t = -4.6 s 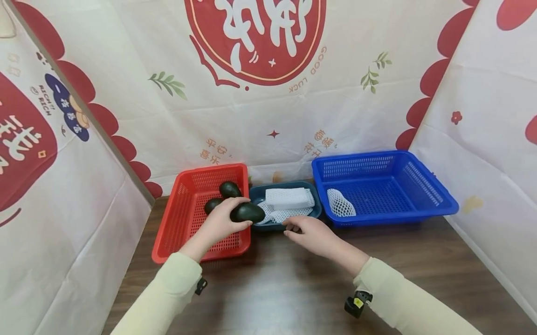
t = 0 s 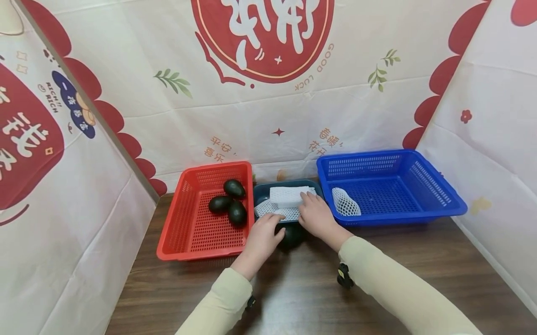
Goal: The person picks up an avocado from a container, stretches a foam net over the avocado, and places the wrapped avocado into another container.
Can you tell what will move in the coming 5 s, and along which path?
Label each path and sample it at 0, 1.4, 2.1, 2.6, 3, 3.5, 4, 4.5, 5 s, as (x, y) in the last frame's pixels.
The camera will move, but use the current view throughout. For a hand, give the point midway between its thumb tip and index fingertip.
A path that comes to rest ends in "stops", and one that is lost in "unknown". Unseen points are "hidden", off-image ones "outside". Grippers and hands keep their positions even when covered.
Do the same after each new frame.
white foam net sleeve: (290, 198) (292, 208) (296, 223) (295, 223) (299, 226) (313, 227) (321, 234) (324, 238) (325, 241)
left hand: (294, 223) (288, 219) (290, 222) (294, 225) (302, 226) (303, 227) (300, 232) (299, 235) (301, 238)
right hand: (309, 212) (311, 201) (311, 211) (304, 227) (308, 227) (325, 224) (333, 231) (335, 236) (336, 240)

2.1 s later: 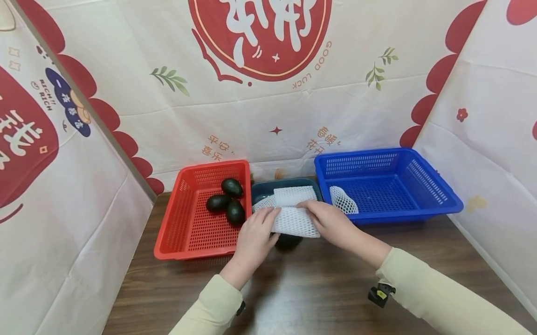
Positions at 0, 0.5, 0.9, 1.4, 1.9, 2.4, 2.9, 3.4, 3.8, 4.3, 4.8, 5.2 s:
dark green avocado: (288, 241) (288, 241) (288, 241) (288, 241) (291, 234) (291, 235) (294, 237) (295, 234) (292, 232) stops
white foam net sleeve: (294, 221) (293, 221) (297, 225) (311, 226) (319, 233) (322, 237) (323, 240) (324, 241) (327, 237) (329, 234) (328, 232) (320, 231)
left hand: (288, 220) (292, 223) (300, 224) (301, 226) (298, 231) (297, 233) (299, 236) (303, 232) (300, 228) (290, 226) (285, 228) (290, 228)
right hand: (309, 210) (302, 225) (306, 226) (323, 223) (331, 229) (333, 234) (334, 238) (336, 239) (339, 235) (341, 231) (338, 231) (329, 230)

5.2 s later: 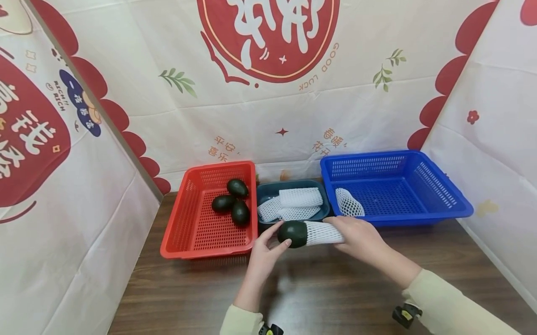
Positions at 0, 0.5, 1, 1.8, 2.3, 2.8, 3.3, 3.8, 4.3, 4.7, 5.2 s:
dark green avocado: (294, 234) (300, 234) (304, 235) (306, 238) (305, 239) (302, 240) (294, 237) (290, 228) (291, 225) (291, 224) (289, 221)
white foam net sleeve: (326, 233) (317, 233) (313, 235) (308, 238) (306, 239) (303, 240) (294, 234) (288, 220) (289, 218) (290, 216) (286, 214)
left hand: (295, 230) (302, 230) (304, 231) (305, 234) (302, 234) (298, 223) (288, 213) (284, 211) stops
right hand: (334, 232) (325, 231) (317, 234) (308, 239) (305, 241) (305, 240) (298, 249) (298, 241) (299, 234) stops

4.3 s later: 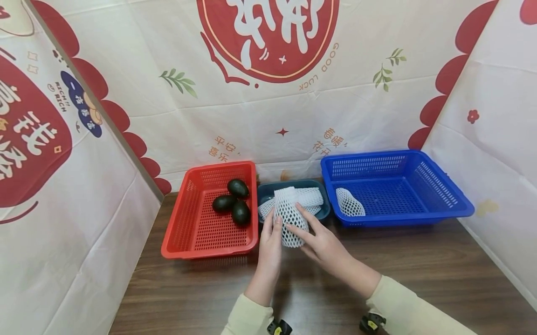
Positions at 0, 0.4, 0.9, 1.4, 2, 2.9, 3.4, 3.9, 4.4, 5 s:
dark green avocado: (291, 225) (291, 224) (289, 220) (302, 217) (348, 209) (373, 190) (371, 198) (366, 199) (368, 201) (370, 203)
white foam net sleeve: (289, 218) (290, 216) (286, 214) (299, 211) (341, 204) (368, 186) (367, 194) (362, 194) (364, 196) (366, 199)
left hand: (286, 210) (286, 210) (283, 209) (296, 211) (337, 212) (358, 219) stops
right hand: (300, 234) (298, 233) (300, 232) (313, 221) (355, 207) (384, 189) (384, 199) (378, 200) unknown

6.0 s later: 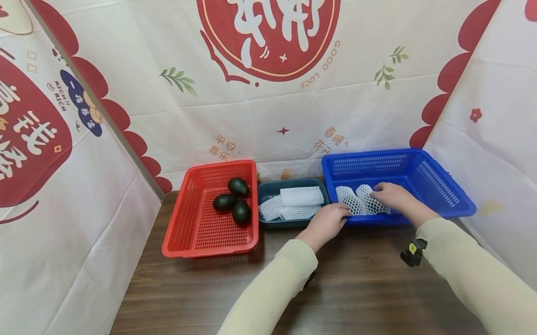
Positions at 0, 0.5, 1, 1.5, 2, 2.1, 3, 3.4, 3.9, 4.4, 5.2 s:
left hand: (358, 217) (334, 208) (306, 206) (278, 204) (260, 208) (256, 210) (253, 213) (256, 214) (253, 219) stops
right hand: (382, 191) (365, 192) (345, 198) (310, 212) (272, 244) (267, 249) (255, 250) (255, 249) (255, 250) (255, 250) (259, 233)

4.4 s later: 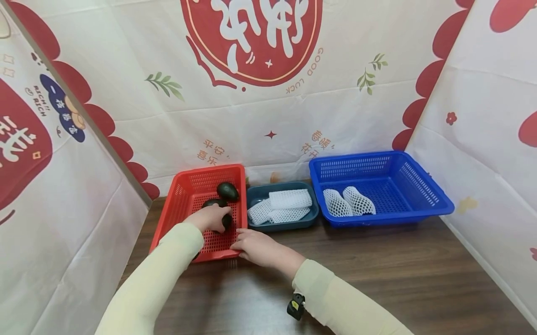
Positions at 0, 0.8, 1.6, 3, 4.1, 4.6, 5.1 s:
dark green avocado: (226, 221) (223, 217) (240, 215) (286, 224) (284, 240) stops
left hand: (238, 222) (239, 220) (250, 213) (284, 225) (281, 241) stops
right hand: (244, 253) (247, 236) (266, 213) (309, 221) (308, 238) stops

